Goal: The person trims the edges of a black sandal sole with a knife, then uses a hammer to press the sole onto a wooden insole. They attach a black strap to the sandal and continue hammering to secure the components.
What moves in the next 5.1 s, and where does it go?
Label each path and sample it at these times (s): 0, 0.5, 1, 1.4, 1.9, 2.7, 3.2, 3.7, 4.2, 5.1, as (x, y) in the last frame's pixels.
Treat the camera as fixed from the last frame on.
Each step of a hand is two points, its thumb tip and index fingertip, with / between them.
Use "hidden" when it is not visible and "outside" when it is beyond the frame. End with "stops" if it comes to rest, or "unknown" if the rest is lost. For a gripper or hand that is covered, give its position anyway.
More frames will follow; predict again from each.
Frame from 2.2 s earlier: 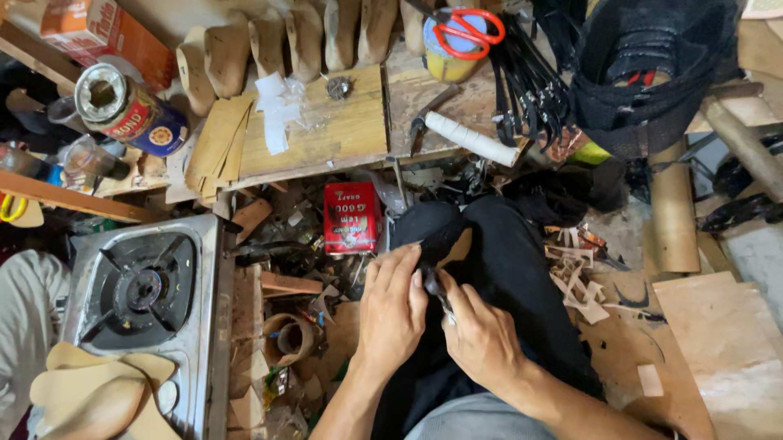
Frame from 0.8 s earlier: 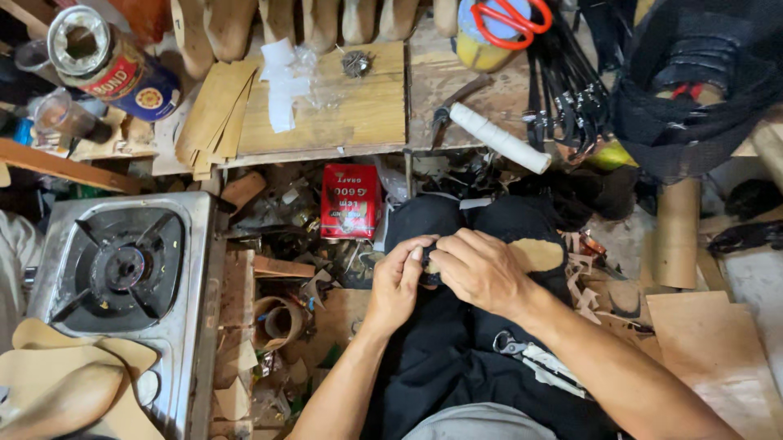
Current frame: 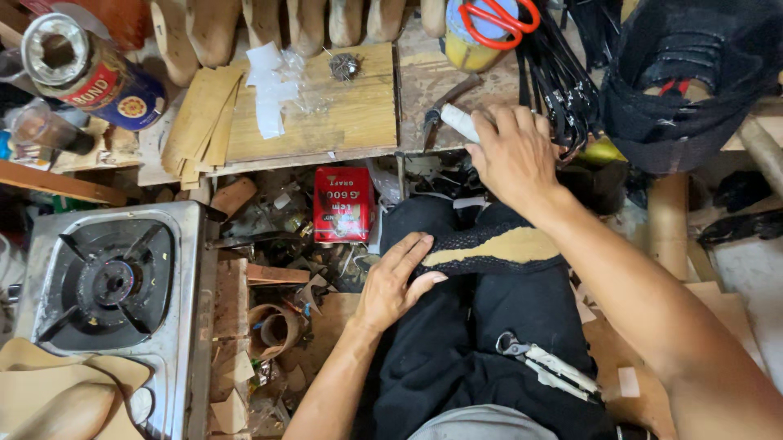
black mesh shoe on a wooden last: (489, 251) (480, 240) (491, 245) (491, 253) (481, 248) (483, 240) (491, 239) (487, 238) (496, 235) (504, 236)
hammer with white wrapped handle: (471, 127) (513, 279) (491, 285) (480, 291) (481, 305) (502, 319) (492, 292) (493, 285) (572, 281) (663, 291)
left hand: (440, 280)/(427, 240) (432, 272)/(418, 232) (436, 278)/(418, 234) (445, 287)/(421, 235) (438, 278)/(413, 232) (443, 272)/(419, 223) (446, 267)/(423, 222) (446, 271)/(419, 224) (461, 254)/(463, 200) (463, 243)/(466, 212)
right hand: (475, 155)/(477, 125) (486, 282)/(483, 278) (480, 309)/(480, 283) (466, 303)/(465, 274) (460, 312)/(457, 284) (462, 307)/(461, 275) (467, 293)/(465, 263) (483, 305)/(485, 276) (550, 301)/(552, 287) (607, 264)/(608, 244)

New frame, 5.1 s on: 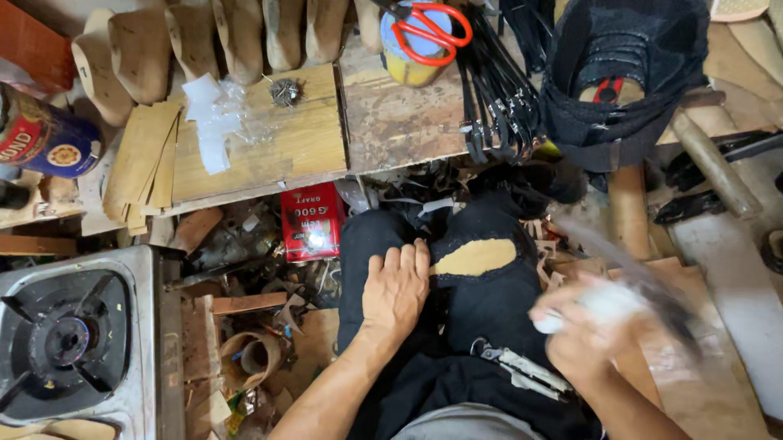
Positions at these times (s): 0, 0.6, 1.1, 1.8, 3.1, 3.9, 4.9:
black mesh shoe on a wooden last: (453, 262) (450, 259) (450, 258) (446, 247) (481, 315) (511, 329) (511, 329)
hammer with white wrapped handle: (606, 303) (599, 277) (545, 276) (524, 291) (406, 141) stops
thin black strap with buckle: hidden hidden hidden hidden hidden (512, 106) (496, 180)
left hand: (416, 270)/(416, 239) (416, 266)/(418, 235) (425, 283)/(420, 233) (435, 288)/(417, 226) (450, 368)/(443, 307) (491, 259)/(486, 226) (501, 174)/(516, 165)
right hand: (545, 289)/(548, 266) (551, 282)/(556, 269) (533, 295)/(540, 282) (516, 321)/(520, 301) (481, 108)/(500, 93) (507, 76)/(505, 77) (548, 207)/(531, 200)

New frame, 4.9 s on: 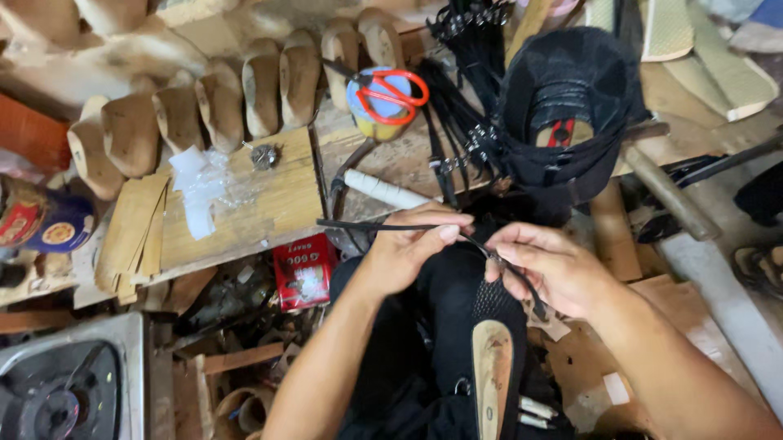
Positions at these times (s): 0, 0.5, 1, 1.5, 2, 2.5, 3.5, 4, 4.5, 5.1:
black mesh shoe on a wooden last: (495, 354) (495, 354) (495, 354) (495, 354) (501, 381) (461, 368) (404, 369) (399, 370) (395, 359) (409, 366)
thin black strap with buckle: (455, 233) (465, 345) (489, 379) (490, 383) (488, 384) (451, 384) (407, 426) (407, 433) (406, 427) (404, 418)
left hand: (456, 230)/(471, 219) (433, 333)/(451, 336) (456, 372)/(471, 381) (466, 383)/(472, 387) (462, 386)/(465, 393) (429, 378)/(450, 367) (392, 364)/(425, 363) (405, 368)/(430, 367) (406, 361)/(427, 359) (392, 361)/(433, 362)
right hand: (506, 255)/(491, 248) (546, 369)/(535, 360) (560, 417)/(555, 418) (541, 414)/(539, 417) (537, 415)/(537, 417) (504, 406)/(502, 405) (470, 425)/(469, 434) outside outside (479, 438)/(484, 439)

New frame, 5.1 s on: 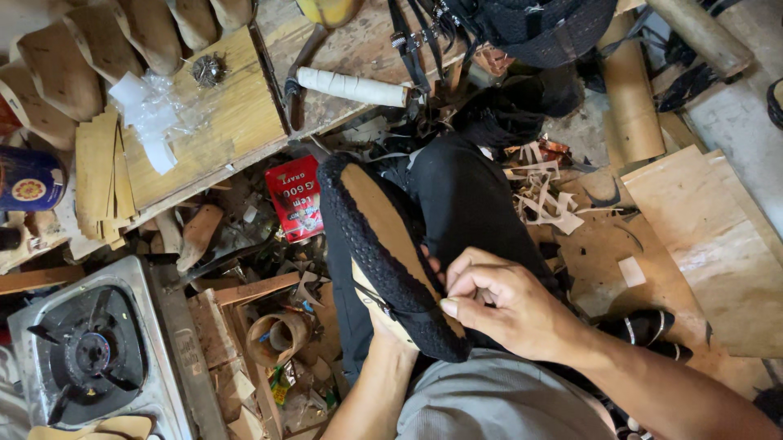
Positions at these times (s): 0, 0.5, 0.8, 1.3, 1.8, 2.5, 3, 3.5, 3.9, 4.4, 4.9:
black mesh shoe on a wooden last: (389, 257) (391, 254) (411, 224) (506, 211) (543, 219) (411, 228) (393, 230) (384, 236) (387, 234) (394, 225) (393, 215)
thin black strap with buckle: (377, 301) (373, 300) (408, 269) (497, 245) (515, 276) (368, 242) (351, 253) hidden hidden hidden hidden
left hand: (367, 252)/(408, 247) (371, 269)/(410, 254) (384, 256)/(393, 259) (458, 257)/(464, 249) (474, 272)/(452, 234) (383, 269)/(355, 223) (372, 270)/(347, 225) (373, 270)/(347, 224) (368, 266)/(346, 224) (369, 263)/(346, 224) (364, 249)/(338, 211)
right hand: (450, 307)/(456, 309) (464, 300)/(464, 282) (487, 271)/(481, 234) (528, 243)/(505, 213) (546, 291)/(513, 218) (451, 284)/(444, 273) (367, 269)/(362, 260) (362, 258)/(355, 254) (359, 256)/(352, 251) (364, 248)/(358, 215) (340, 165)/(339, 142)

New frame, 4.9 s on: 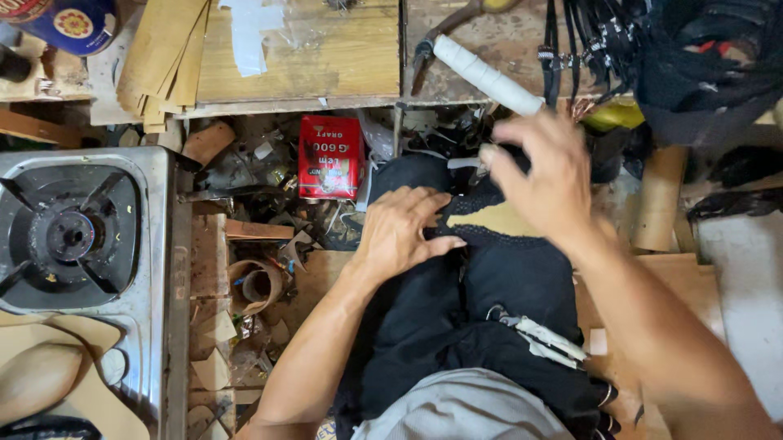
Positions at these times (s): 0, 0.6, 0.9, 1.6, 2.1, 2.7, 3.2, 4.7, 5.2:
black mesh shoe on a wooden last: (475, 222) (482, 212) (489, 211) (495, 214) (491, 208) (491, 208) (491, 208) (485, 217) (485, 218)
hammer with white wrapped handle: (477, 71) (626, 229) (512, 259) (497, 258) (521, 265) (532, 247) (530, 239) (584, 192) (581, 195)
tan cardboard strip: hidden hidden hidden hidden hidden outside outside (492, 217) (493, 216)
left hand: (460, 249)/(445, 201) (461, 238)/(445, 190) (468, 241)/(453, 192) (470, 244)/(454, 194) (452, 172)/(433, 146) (177, 15)/(163, 15) outside (429, 214)/(427, 193) (445, 214)/(427, 198)
right hand: (485, 158)/(499, 136) (596, 245)/(595, 217) (515, 292)/(520, 273) (494, 281)/(500, 257) (510, 283)/(528, 257) (517, 266)/(535, 232) (512, 259)/(529, 228) (556, 217)/(573, 196) (554, 218)/(572, 197)

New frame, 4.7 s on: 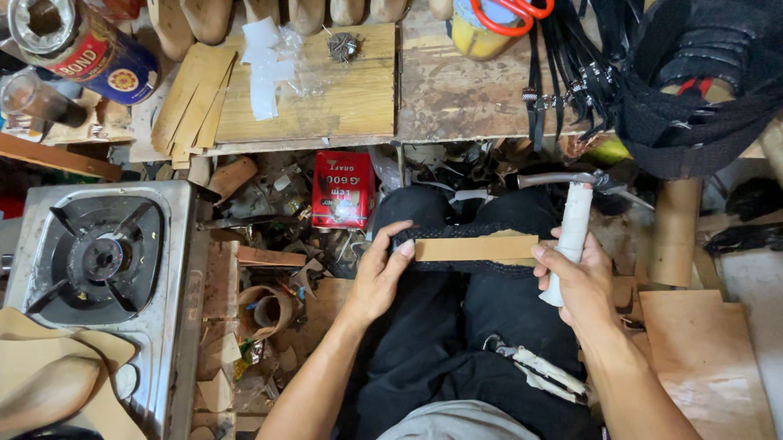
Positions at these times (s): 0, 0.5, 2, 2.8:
hammer with white wrapped handle: (573, 226) (570, 229) (568, 295) (462, 275)
tan cardboard strip: (473, 249) (474, 248) (474, 247) (466, 233)
left hand: (410, 246)/(410, 226) (424, 246)/(410, 230) (421, 242)/(410, 228) (387, 227)/(406, 214)
right hand: (539, 251)/(556, 230) (536, 252)/(555, 231) (553, 324)/(574, 313) (458, 296)/(466, 270)

